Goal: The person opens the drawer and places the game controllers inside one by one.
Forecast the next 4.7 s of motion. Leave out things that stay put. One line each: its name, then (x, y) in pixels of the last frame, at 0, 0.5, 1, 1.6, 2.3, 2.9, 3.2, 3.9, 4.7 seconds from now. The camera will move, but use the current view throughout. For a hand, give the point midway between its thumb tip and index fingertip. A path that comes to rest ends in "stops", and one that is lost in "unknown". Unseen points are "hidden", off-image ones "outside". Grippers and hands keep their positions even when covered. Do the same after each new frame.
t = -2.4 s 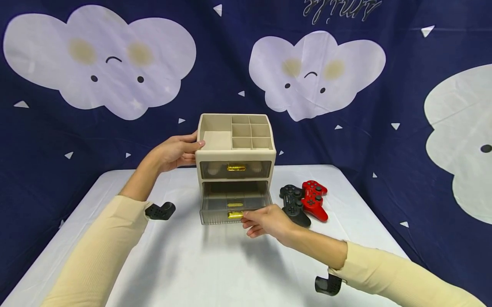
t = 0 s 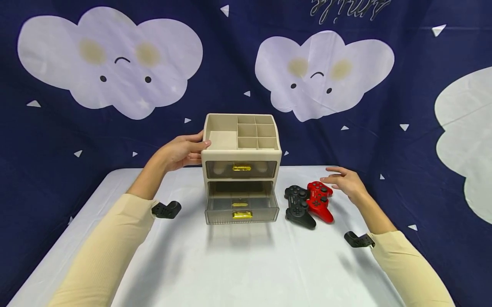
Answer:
red game controller: (319, 200) (319, 200) (314, 200) (316, 201) (322, 208) (324, 210) (327, 209) (329, 210) (331, 211)
right hand: (324, 174) (321, 179) (317, 185) (316, 186) (329, 197) (329, 196) (333, 202) (338, 207) (339, 210)

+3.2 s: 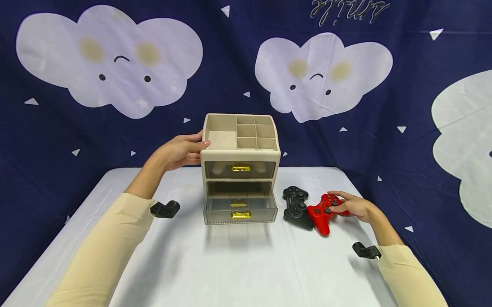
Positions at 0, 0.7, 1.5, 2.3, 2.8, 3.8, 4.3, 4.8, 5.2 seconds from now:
red game controller: (327, 210) (329, 212) (332, 212) (334, 191) (320, 181) (276, 179) (265, 180) (258, 181) (257, 182)
right hand: (331, 202) (336, 208) (337, 210) (341, 189) (328, 179) (285, 176) (274, 178) (268, 179) (269, 181)

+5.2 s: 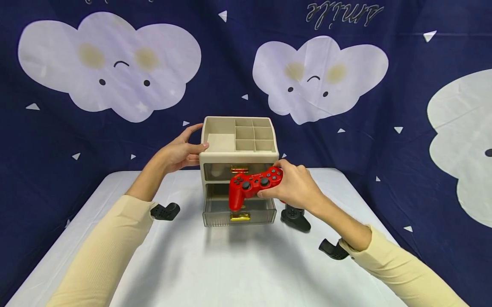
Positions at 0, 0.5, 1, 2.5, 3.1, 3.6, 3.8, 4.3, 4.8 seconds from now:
red game controller: (255, 182) (253, 185) (253, 185) (241, 196) stops
right hand: (267, 182) (265, 186) (263, 186) (251, 193) (248, 193) (256, 193) stops

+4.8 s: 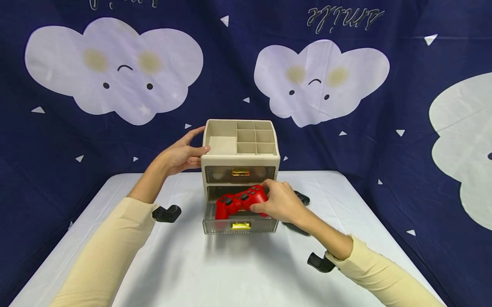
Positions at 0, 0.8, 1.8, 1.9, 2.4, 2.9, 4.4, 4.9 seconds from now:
translucent gray drawer with gold handle: (241, 222) (241, 222) (241, 222) (241, 222) (238, 223) (239, 223) (239, 201) (240, 198)
right hand: (257, 198) (257, 210) (262, 198) (263, 199) (268, 210) (267, 208) (267, 187) (267, 181)

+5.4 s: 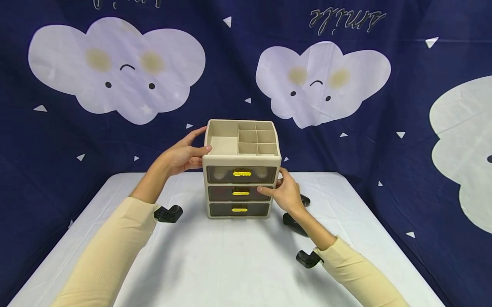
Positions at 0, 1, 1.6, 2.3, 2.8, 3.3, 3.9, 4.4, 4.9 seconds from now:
translucent gray drawer with gold handle: (239, 210) (239, 210) (239, 210) (239, 210) (239, 210) (239, 210) (237, 210) (238, 220) (240, 234)
right hand: (266, 178) (266, 180) (272, 184) (261, 208) (255, 211) (246, 213) (241, 213) (243, 226) (247, 245)

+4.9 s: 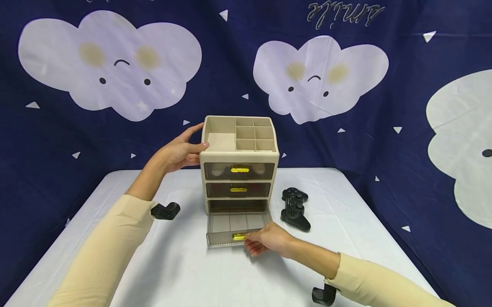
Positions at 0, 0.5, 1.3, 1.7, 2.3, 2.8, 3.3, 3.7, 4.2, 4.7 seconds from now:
right hand: (245, 242) (243, 245) (252, 221) (264, 205) (292, 188) (295, 185) (293, 189) (291, 193) (297, 193) (300, 198)

